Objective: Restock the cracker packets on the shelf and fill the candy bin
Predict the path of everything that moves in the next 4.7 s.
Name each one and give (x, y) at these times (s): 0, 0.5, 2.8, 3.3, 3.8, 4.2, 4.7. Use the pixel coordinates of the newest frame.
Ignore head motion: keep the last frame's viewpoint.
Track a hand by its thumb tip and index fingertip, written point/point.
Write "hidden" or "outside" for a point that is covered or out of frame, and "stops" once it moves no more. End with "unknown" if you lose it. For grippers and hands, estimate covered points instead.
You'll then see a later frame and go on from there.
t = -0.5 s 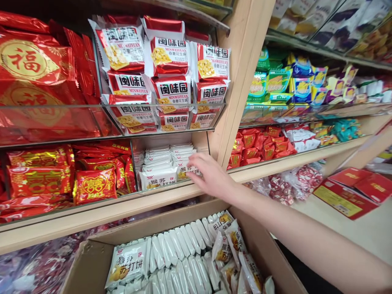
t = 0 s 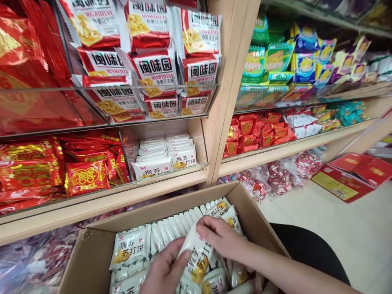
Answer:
white soda cracker packet: (197, 254) (179, 242) (185, 163) stops
white soda cracker packet: hidden hidden hidden hidden (194, 244) (177, 248) (176, 252)
left hand: (192, 250)/(192, 240) (159, 240)/(160, 245) unknown
right hand: (197, 229)/(199, 237) (193, 215)/(196, 233) (179, 180)/(181, 184) (198, 257)/(195, 259) (202, 209)/(206, 223) (191, 213)/(196, 229) (192, 250)/(189, 251)

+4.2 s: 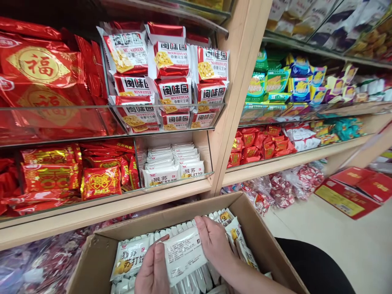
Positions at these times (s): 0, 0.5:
left hand: (165, 242)/(168, 240) (166, 238)/(187, 234)
right hand: (197, 220)/(202, 236) (200, 255)/(196, 257)

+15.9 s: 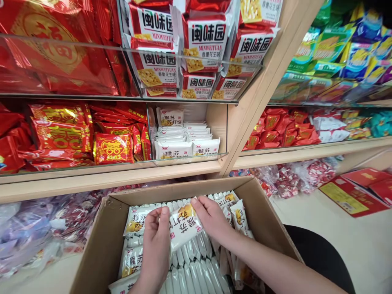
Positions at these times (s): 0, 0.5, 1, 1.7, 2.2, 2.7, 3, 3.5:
white soda cracker packet: (183, 225) (181, 218) (182, 219) (192, 117) (194, 116) stops
left hand: (166, 208)/(166, 211) (162, 207)/(169, 207) (156, 204)/(164, 206) (160, 211)/(168, 213) (166, 211)/(174, 218) (158, 225)/(161, 226) (156, 250)/(160, 247) (165, 231)/(168, 228)
right hand: (194, 200)/(200, 213) (199, 195)/(201, 208) (202, 194)/(200, 207) (203, 120)/(197, 117) unknown

